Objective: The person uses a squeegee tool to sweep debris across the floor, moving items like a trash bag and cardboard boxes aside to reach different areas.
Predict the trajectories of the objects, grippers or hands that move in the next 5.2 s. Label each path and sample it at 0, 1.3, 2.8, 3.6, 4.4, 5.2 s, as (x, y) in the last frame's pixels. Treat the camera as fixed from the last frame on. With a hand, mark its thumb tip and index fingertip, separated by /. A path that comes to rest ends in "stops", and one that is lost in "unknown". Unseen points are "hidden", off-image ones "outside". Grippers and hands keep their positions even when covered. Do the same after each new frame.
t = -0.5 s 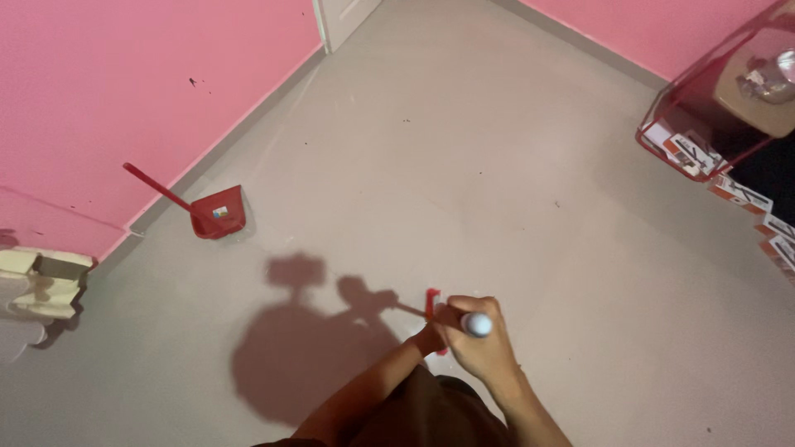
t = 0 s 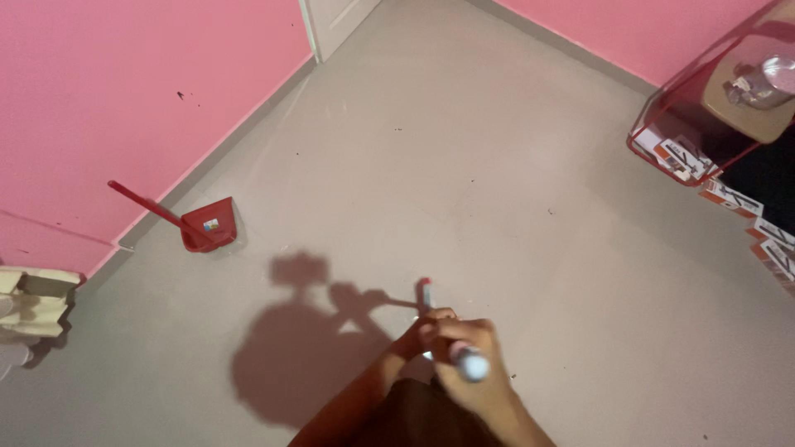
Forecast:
red broom with gray handle: (439, 333) (557, 256) (470, 190) (562, 165) (565, 141) (565, 129)
left hand: (453, 332)/(453, 333) (531, 263)/(537, 261) (450, 208)/(450, 201) (540, 195)/(544, 189) (538, 165)/(538, 162) (536, 162)/(542, 163)
right hand: (435, 351)/(424, 346) (623, 223)/(629, 245) (516, 149)/(526, 165) (605, 109)/(622, 127) (646, 105)/(654, 119) (623, 74)/(624, 89)

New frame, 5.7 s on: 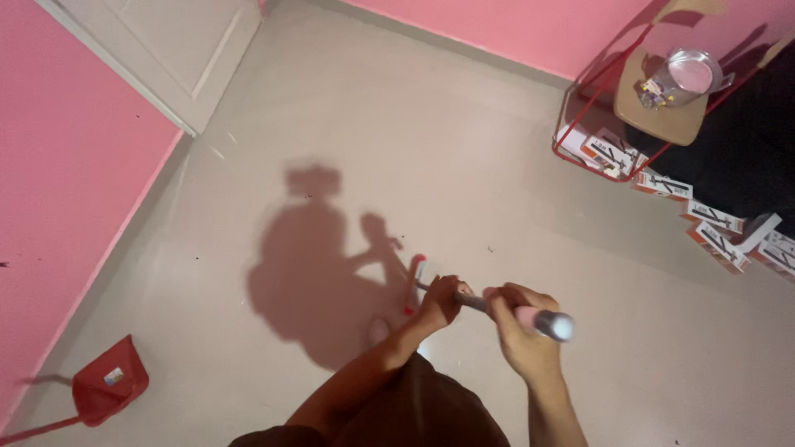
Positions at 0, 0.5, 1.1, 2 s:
red broom with gray handle: (466, 299) (385, 281) (459, 256) (542, 245)
left hand: (459, 296)/(468, 300) (369, 274)/(368, 261) (444, 255)/(446, 246) (521, 253)/(520, 254)
right hand: (495, 298)/(495, 317) (432, 279)/(434, 298) (510, 238)/(519, 265) (600, 224)/(591, 233)

